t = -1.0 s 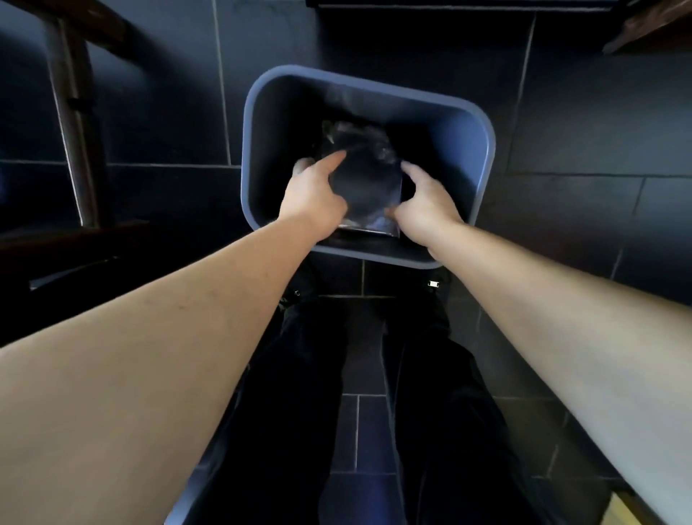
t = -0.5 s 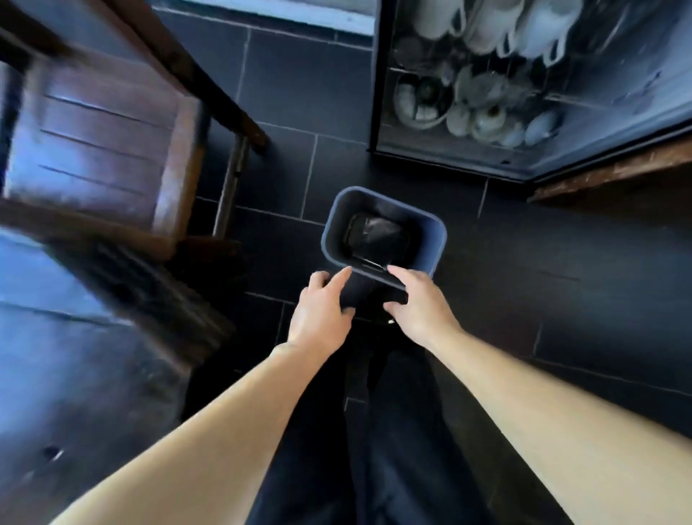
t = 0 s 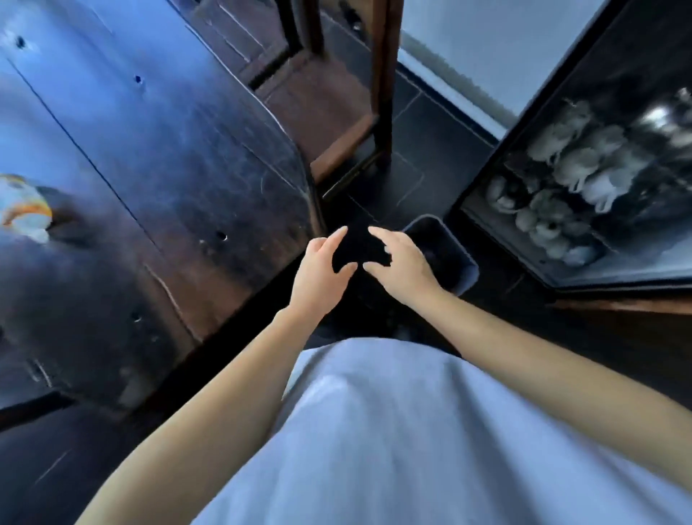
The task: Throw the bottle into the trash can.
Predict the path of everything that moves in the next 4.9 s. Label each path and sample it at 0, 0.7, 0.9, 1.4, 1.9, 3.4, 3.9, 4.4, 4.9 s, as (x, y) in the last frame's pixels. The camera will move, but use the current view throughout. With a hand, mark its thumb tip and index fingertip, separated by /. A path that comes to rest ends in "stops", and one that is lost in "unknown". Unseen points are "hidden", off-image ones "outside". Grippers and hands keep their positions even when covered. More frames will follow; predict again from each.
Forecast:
plastic bottle with orange label: (22, 208) (22, 208) (22, 208) (22, 208) (21, 205) (307, 231) (471, 270) (467, 256) (430, 266)
left hand: (353, 263)/(342, 227) (82, 314)/(53, 288) (11, 305)/outside outside outside (278, 225)/(283, 197) (471, 263)/(488, 237) (473, 234)/(485, 223) (431, 252)/(439, 244)
right hand: (367, 268)/(372, 232) (143, 264)/(130, 230) (79, 264)/(66, 229) outside outside (288, 234)/(314, 200) (482, 273)/(520, 253) (486, 242)/(510, 238) (442, 257)/(455, 253)

